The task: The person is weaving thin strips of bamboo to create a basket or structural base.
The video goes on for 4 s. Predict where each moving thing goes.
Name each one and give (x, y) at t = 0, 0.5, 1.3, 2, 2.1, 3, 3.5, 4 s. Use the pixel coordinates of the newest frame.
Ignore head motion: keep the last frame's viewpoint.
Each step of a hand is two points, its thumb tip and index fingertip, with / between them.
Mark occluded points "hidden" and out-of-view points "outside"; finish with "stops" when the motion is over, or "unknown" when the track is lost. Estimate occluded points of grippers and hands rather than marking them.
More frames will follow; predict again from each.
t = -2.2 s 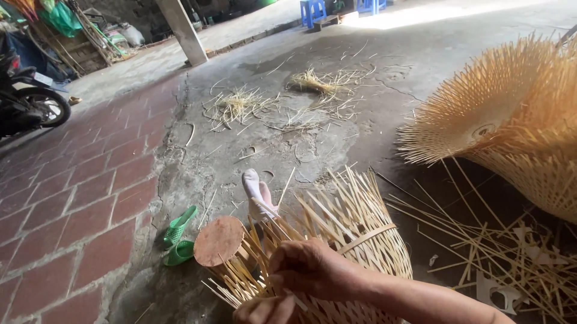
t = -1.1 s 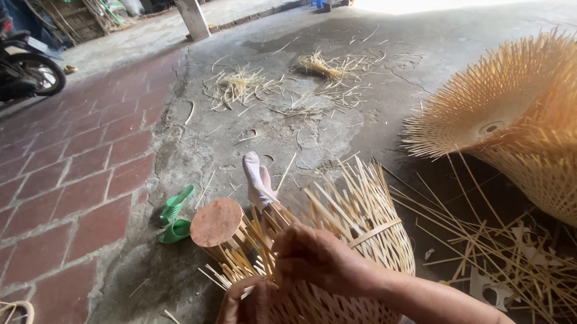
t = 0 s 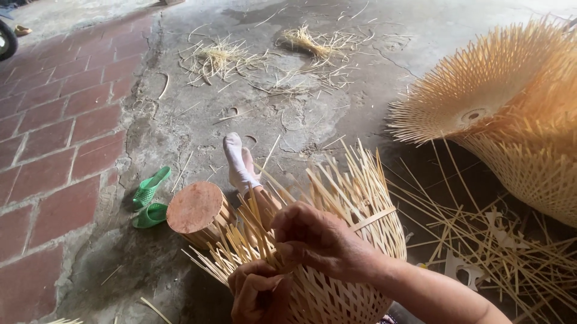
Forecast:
partly woven bamboo basket with rim band: (317, 250) (325, 247) (326, 249) (323, 250) (321, 250) (312, 253) (304, 251) (290, 251)
left hand: (291, 276)/(282, 288) (294, 283)/(282, 289) (292, 263)/(282, 256) (290, 317)/(288, 313) (289, 279)/(288, 275) (287, 265)/(261, 230) (278, 260)/(266, 229) (282, 254)/(270, 222)
right hand: (285, 250)/(279, 237) (286, 256)/(277, 240) (287, 279)/(279, 262) (301, 283)/(282, 275) (299, 287)/(290, 276) (291, 249)/(293, 251) (297, 262)/(300, 261) (296, 253)/(295, 249)

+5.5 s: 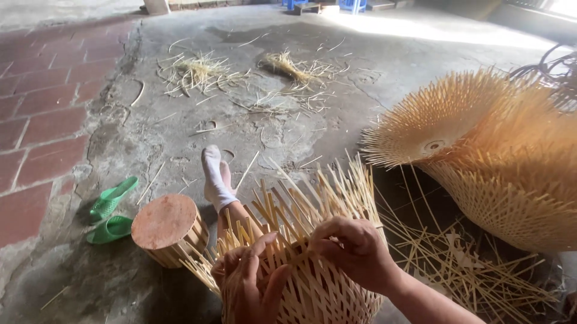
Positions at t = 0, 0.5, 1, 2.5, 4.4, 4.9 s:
right hand: (317, 244)/(317, 243) (319, 270)/(312, 262) (306, 266)/(308, 260) (305, 276)/(298, 267) unknown

